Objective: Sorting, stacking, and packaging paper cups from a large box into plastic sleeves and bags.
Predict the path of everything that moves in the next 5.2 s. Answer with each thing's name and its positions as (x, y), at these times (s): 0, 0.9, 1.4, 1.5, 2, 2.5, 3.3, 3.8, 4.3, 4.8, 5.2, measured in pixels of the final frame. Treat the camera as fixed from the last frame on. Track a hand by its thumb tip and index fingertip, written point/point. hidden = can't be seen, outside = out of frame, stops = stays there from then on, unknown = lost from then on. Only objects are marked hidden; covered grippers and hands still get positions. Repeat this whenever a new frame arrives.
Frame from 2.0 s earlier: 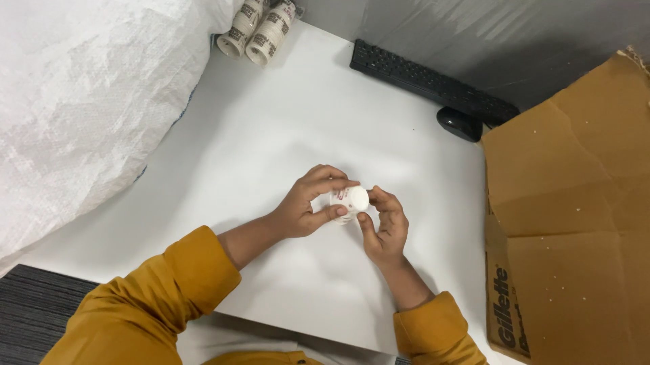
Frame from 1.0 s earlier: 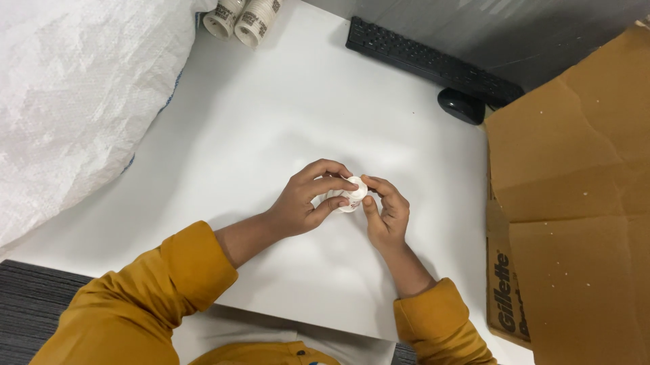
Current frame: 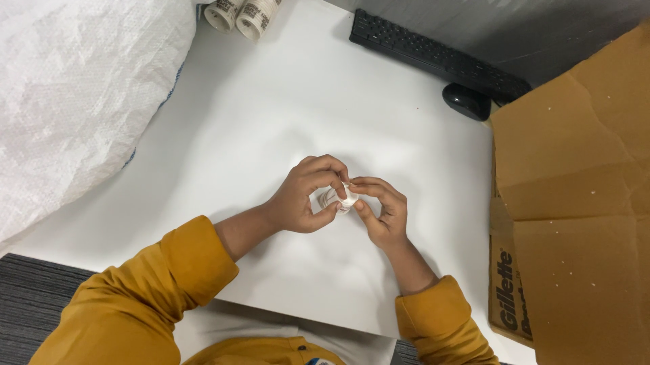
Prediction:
white paper cup with red print: (344, 198) (339, 198) (335, 197) (333, 197) (332, 201) (314, 198) (328, 202) stops
left hand: (334, 206)/(339, 199) (343, 204)/(346, 184) (345, 192)/(355, 176) (343, 191)/(355, 175) (347, 190)/(362, 168) (337, 191)/(357, 163) outside outside outside outside outside
right hand: (354, 200)/(352, 189) (343, 202)/(350, 187) (341, 195)/(342, 182) (340, 197)/(341, 183) (348, 196)/(348, 181) (348, 187)/(345, 176) outside outside outside outside outside

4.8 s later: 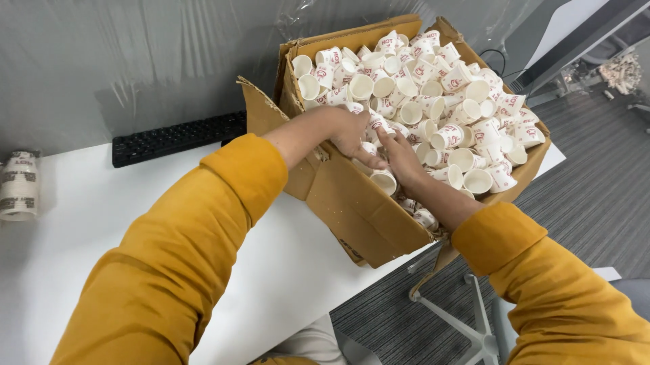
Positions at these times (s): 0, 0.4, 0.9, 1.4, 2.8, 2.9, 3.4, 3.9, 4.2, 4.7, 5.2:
bunch of red-printed paper cups: (374, 137) (372, 137) (373, 135) (370, 134) (163, 143) (152, 162) hidden hidden hidden hidden hidden
white paper cup with red print: hidden hidden hidden hidden (41, 304) (41, 304) (41, 304) outside (61, 292) (68, 252) (95, 231)
left hand: (378, 174)/(359, 116) (359, 175)/(374, 116) (359, 176)/(370, 118) (355, 165)/(372, 118) (172, 193)/(155, 124) (164, 207)/(143, 147) outside outside (49, 291)/(29, 272) (50, 249)/(34, 242) (58, 249)/(7, 237)
right hand: (382, 129)/(382, 133) (378, 126)/(368, 128) (376, 129)/(372, 129) (378, 122)/(374, 120) (162, 127)/(174, 115) (148, 150)/(158, 138) (170, 206)/(168, 191) (206, 211)/(205, 203) (202, 210)/(201, 202) (194, 193)/(198, 180) (199, 189)/(201, 179)

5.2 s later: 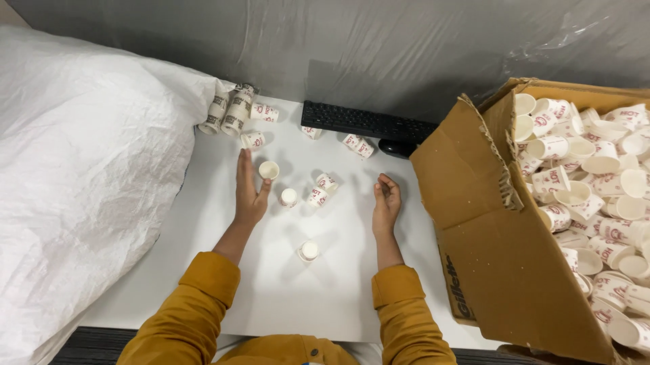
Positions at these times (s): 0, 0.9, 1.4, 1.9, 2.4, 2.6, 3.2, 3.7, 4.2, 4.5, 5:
bunch of red-printed paper cups: hidden hidden hidden (586, 262) (585, 253) (579, 250) (590, 238) (587, 190) (353, 152) (329, 146) (319, 156)
left hand: (271, 177)/(249, 151) outside/(638, 160) outside/(591, 215) (570, 264)/(602, 246) (571, 261)/(594, 248) (561, 257)/(580, 244) (579, 244)/(607, 227) (580, 196)/(615, 184) (352, 174)/(364, 158) (323, 165)/(333, 151) (291, 163)/(292, 148)
right hand: (376, 184)/(381, 175) outside outside/(644, 266) (620, 256)/(626, 251) (599, 250)/(611, 234) (595, 246)/(600, 233) (623, 230)/(617, 219) (611, 190)/(616, 173) (351, 167)/(355, 150) (323, 157)/(329, 141) (363, 150)/(350, 146)

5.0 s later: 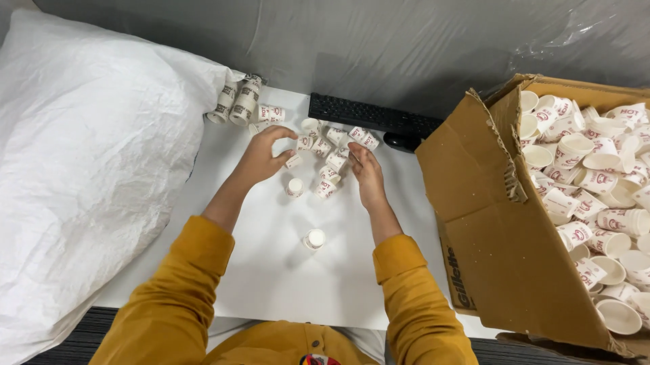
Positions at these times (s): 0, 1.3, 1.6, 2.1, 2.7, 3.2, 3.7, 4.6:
bunch of red-printed paper cups: hidden hidden hidden (575, 260) (574, 261) (564, 259) (575, 258) (591, 243)
left hand: (294, 156)/(295, 141) outside/(611, 210) (633, 237)/(581, 221) (607, 283)/(610, 244) (573, 284)/(604, 240) (556, 269)/(603, 238) (555, 272)/(611, 233) (578, 259)/(642, 221)
right hand: (365, 147)/(352, 143) outside/(643, 265) outside/(649, 255) (631, 249)/(629, 251) (623, 259)/(607, 253) (602, 257)/(616, 242) (605, 293)/(618, 252) (620, 291)/outside

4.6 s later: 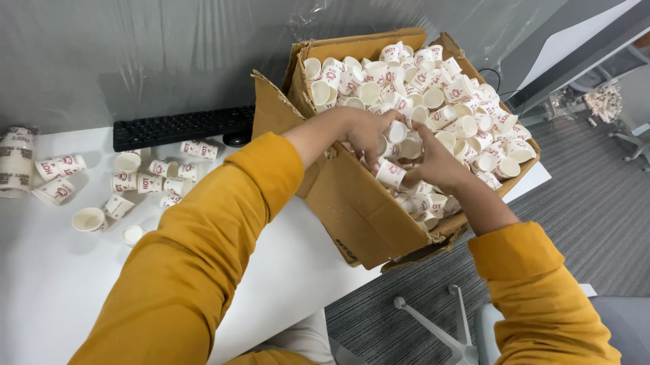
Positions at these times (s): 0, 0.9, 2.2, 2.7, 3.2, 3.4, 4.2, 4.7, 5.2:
bunch of red-printed paper cups: (398, 150) (189, 120) (147, 176) stops
white paper cup with red print: hidden (156, 228) (156, 228) (167, 216) (151, 248) (148, 250) (168, 252) (180, 264) (186, 267)
left hand: (372, 172)/(400, 121) (148, 181)/(163, 99) (107, 262)/(89, 262) (147, 248)/(139, 239) (170, 251)/(158, 231) (163, 250)/(155, 236) (181, 261)/(179, 245) (193, 274)/(185, 246) (197, 294)/(196, 258)
right hand: (407, 181)/(411, 124) (176, 170)/(171, 102) (179, 239)/(185, 213) (180, 228)/(184, 207) (180, 247)/(175, 229) (179, 252)/(175, 234) (191, 256)/(186, 236) (196, 265)/(186, 252) (199, 269)/(192, 253)

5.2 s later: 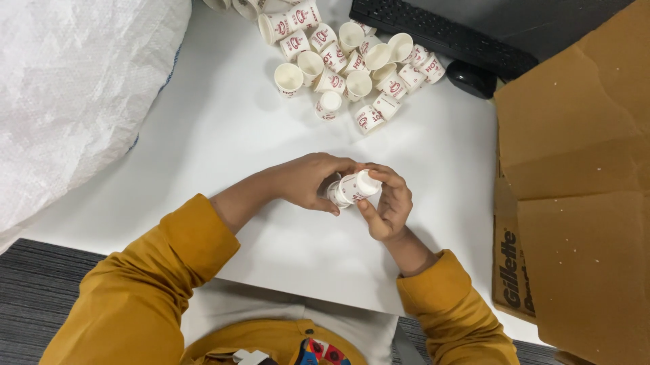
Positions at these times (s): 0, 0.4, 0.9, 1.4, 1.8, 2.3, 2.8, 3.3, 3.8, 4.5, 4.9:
white paper cup with red print: (360, 186) (360, 185) (355, 192) (351, 192) (348, 194) stops
white paper cup with red print: (328, 104) (328, 104) (328, 104) (328, 104) (328, 104) (328, 104) (331, 127) (357, 161) (370, 164) (359, 173) (357, 181)
left hand: (333, 217)/(359, 179) (348, 194)/(364, 157) (345, 197)/(357, 182) (345, 194)/(351, 179) (340, 197)/(347, 184) (331, 142)/(341, 110) (333, 144)/(327, 132) (351, 165)/(355, 149) (354, 165)/(364, 152) (353, 180)/(354, 154) (351, 190)/(355, 163)
right hand: (362, 197)/(372, 174) (355, 198)/(368, 171) (352, 202)/(366, 177) (351, 203)/(360, 176) (347, 217)/(358, 176) (358, 173)/(362, 147) (351, 179)/(357, 142) (366, 166)/(370, 151) (368, 168)/(363, 165) (362, 189)/(376, 170) (353, 204)/(375, 172)

